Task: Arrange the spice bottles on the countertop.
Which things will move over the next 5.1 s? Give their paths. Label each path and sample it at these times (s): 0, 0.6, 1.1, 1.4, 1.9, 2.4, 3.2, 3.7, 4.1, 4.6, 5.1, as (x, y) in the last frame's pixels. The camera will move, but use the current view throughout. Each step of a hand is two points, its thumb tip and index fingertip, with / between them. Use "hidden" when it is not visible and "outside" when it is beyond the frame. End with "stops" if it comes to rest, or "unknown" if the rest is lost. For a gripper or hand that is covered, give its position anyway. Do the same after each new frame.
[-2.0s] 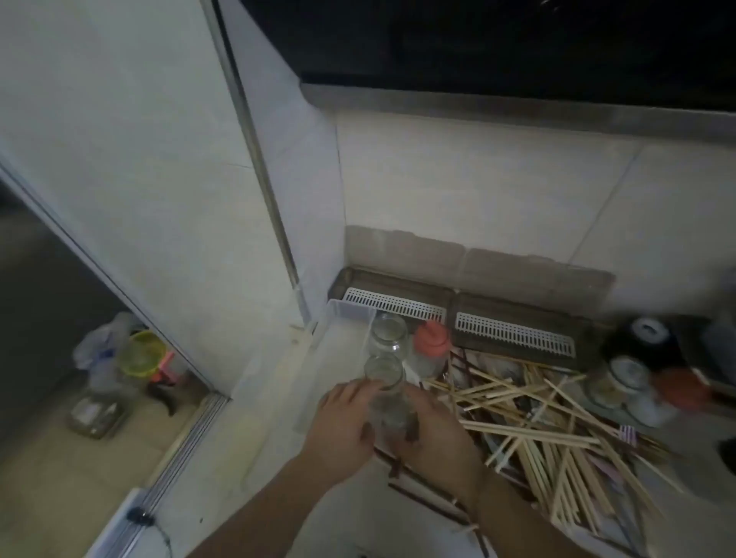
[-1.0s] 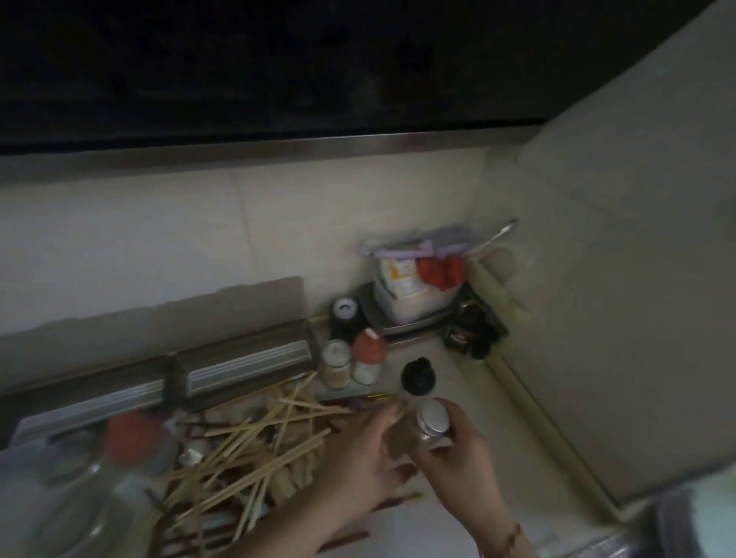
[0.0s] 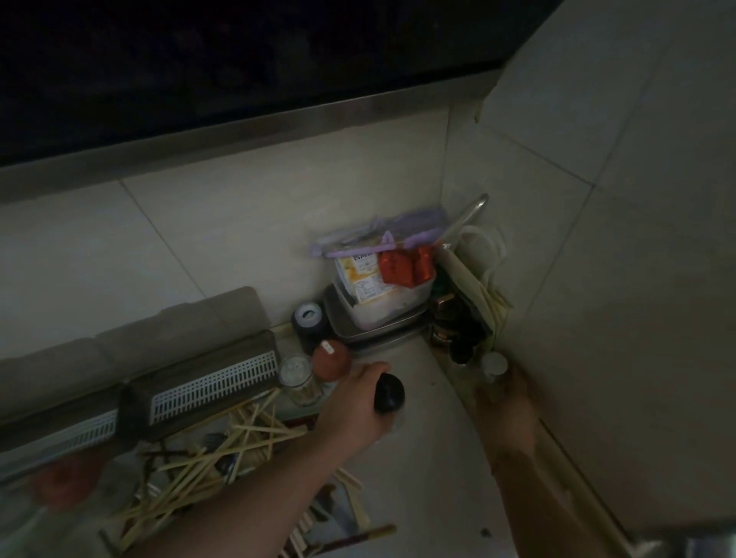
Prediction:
glass spice bottle with black lid: (386, 399) (386, 403) (394, 405) (487, 404) (501, 402) (499, 395) stops
red-lidded jar of white seasoning: (331, 362) (331, 362) (331, 362) (331, 362) (331, 362) (331, 362) (351, 378) (525, 463) (532, 451) (530, 436) (528, 434)
left hand: (394, 411)/(388, 363) (386, 421)/(379, 368) (379, 433)/(386, 406) (400, 442)/(405, 419) (384, 419)/(386, 413) (338, 403)/(345, 397) (330, 404)/(337, 388) (457, 414)/(467, 411) (484, 409)/(501, 409) (463, 406)/(478, 407) (277, 407)/(291, 401)
right hand: (482, 386)/(504, 370) (489, 376)/(501, 373) (372, 422)/(397, 373) (456, 410)/(492, 381) (481, 410)/(516, 384) (452, 410)/(498, 390) (331, 396)/(350, 349) (492, 475)/(544, 442) (508, 457)/(552, 435) (502, 447)/(568, 436) (295, 404)/(312, 367)

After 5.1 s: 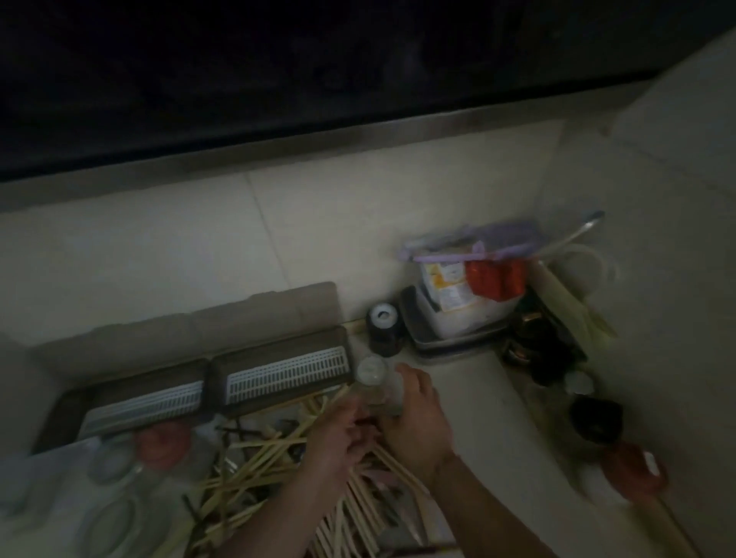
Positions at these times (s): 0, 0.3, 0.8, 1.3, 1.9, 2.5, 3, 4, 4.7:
glass spice jar with clear lid: (375, 381) (368, 376) (481, 440) outside (649, 538) (650, 532) stops
clear spice jar with red lid: (168, 450) (168, 450) (168, 450) (168, 450) (168, 450) (168, 450) (158, 451) (451, 548) outside
left hand: (359, 405)/(372, 401) (336, 414)/(347, 407) (446, 432)/(455, 435) outside/(647, 542) (619, 549)/(637, 525) (419, 437)/(435, 429) (131, 474)/(142, 458) (408, 513)/(411, 512) outside
right hand: (376, 404)/(393, 369) (361, 387)/(374, 352) (451, 444)/(482, 416) outside/(675, 538) (624, 553)/(685, 540) (411, 481)/(408, 462) (154, 489)/(159, 430) outside/(475, 502) outside

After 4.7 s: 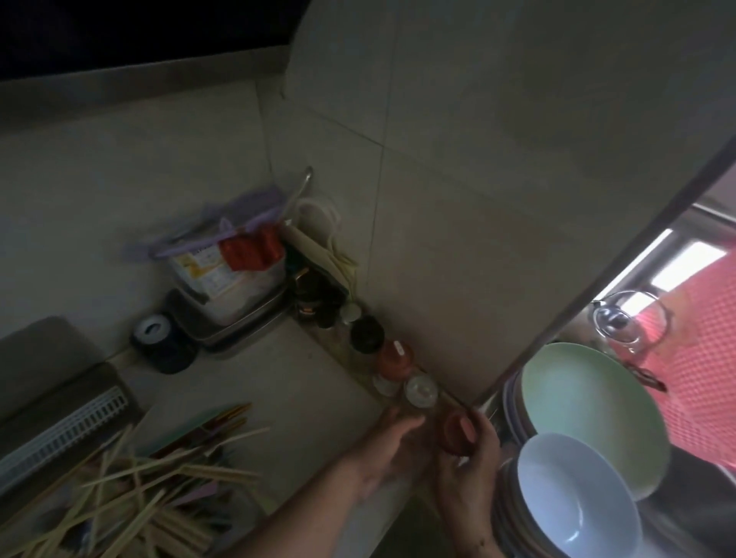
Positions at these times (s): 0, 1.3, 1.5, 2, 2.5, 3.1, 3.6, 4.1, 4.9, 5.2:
clear spice jar with red lid: (453, 434) (464, 429) (467, 428) (456, 419) (457, 421) (465, 409) stops
empty open glass jar: outside outside outside outside outside outside outside outside (258, 382) (277, 349)
left hand: (429, 434)/(427, 420) (454, 489)/(461, 452) (453, 495)/(457, 448) (432, 465)/(446, 462) (433, 451)/(442, 423) (242, 464)/(257, 446) outside outside (200, 390)/(234, 378) (242, 349)/(262, 352)
right hand: (441, 438)/(468, 409) (439, 440)/(474, 408) (442, 439)/(477, 407) (441, 439)/(471, 394) (440, 443)/(479, 404) (259, 493)/(245, 471) outside outside (241, 399)/(273, 352) (261, 366)/(285, 329)

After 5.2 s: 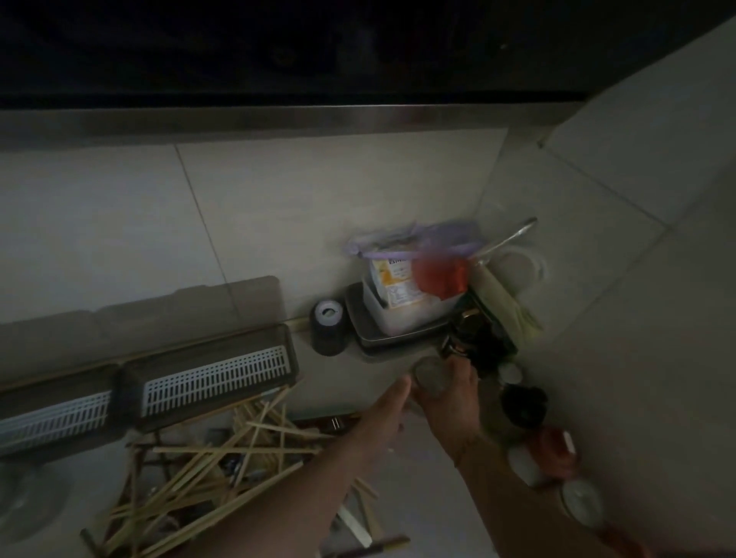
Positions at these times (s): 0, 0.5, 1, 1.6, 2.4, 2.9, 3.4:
empty open glass jar: (21, 498) (21, 498) (21, 498) (21, 498) (56, 475) (317, 437) (457, 405)
left hand: (412, 370)/(417, 376) (433, 406)/(410, 369) (424, 396)/(402, 361) (108, 479)/(106, 440) (22, 529)/(12, 445) (227, 512)/(235, 428) (345, 486)/(343, 430)
right hand: (410, 389)/(442, 363) (428, 402)/(446, 386) (429, 393)/(435, 388) (154, 444)/(154, 433) (34, 552)/(67, 441) (282, 466)/(312, 419) (426, 421)/(461, 396)

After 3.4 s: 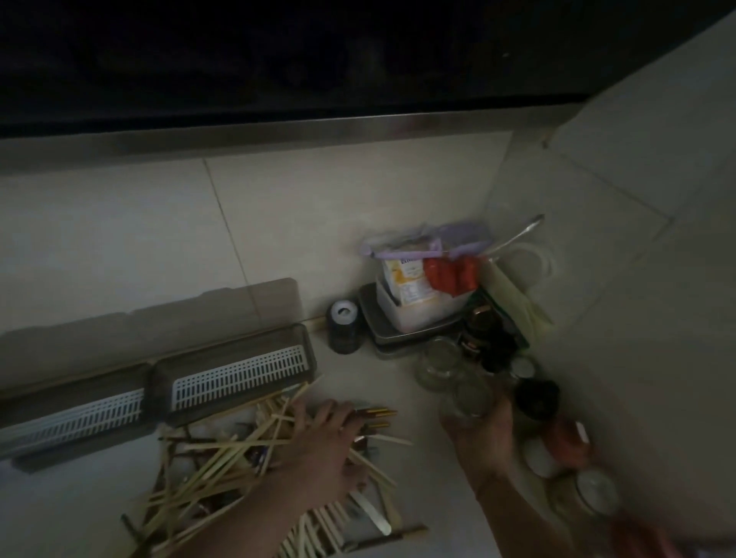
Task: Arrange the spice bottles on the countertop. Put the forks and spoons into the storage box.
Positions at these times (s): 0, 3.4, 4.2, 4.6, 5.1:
small metal fork: hidden (326, 380) (232, 392) stops
metal table knife: hidden (344, 507) (344, 507) (339, 490) (333, 492)
left hand: (364, 475)/(360, 423) (161, 413)/(158, 416) stops
right hand: (441, 414)/(474, 390) (344, 390)/(341, 389) (314, 376)/(307, 372) (356, 517)/(354, 509) (341, 498)/(332, 467)

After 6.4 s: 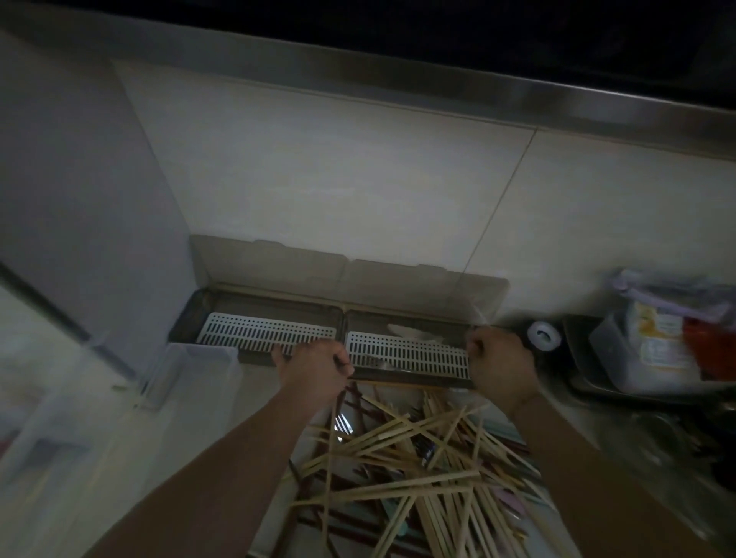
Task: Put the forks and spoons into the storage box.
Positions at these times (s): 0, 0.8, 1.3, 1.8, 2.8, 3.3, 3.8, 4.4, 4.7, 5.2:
metal table knife: (443, 339) (406, 347) (409, 340) (409, 340) (409, 340) (409, 340) (409, 340) (409, 340) hidden hidden
metal spoon: hidden hidden hidden hidden hidden hidden (414, 402) (464, 330) (400, 346) (391, 358)
right hand: (474, 345)/(469, 354) (409, 355)/(410, 345) (447, 381)/(442, 375) (443, 480)/(441, 480) (445, 437)/(450, 444) (412, 409)/(409, 405) (409, 387)/(406, 389) (459, 285)/(452, 276) (421, 334)/(395, 332) (416, 351)/(395, 343)

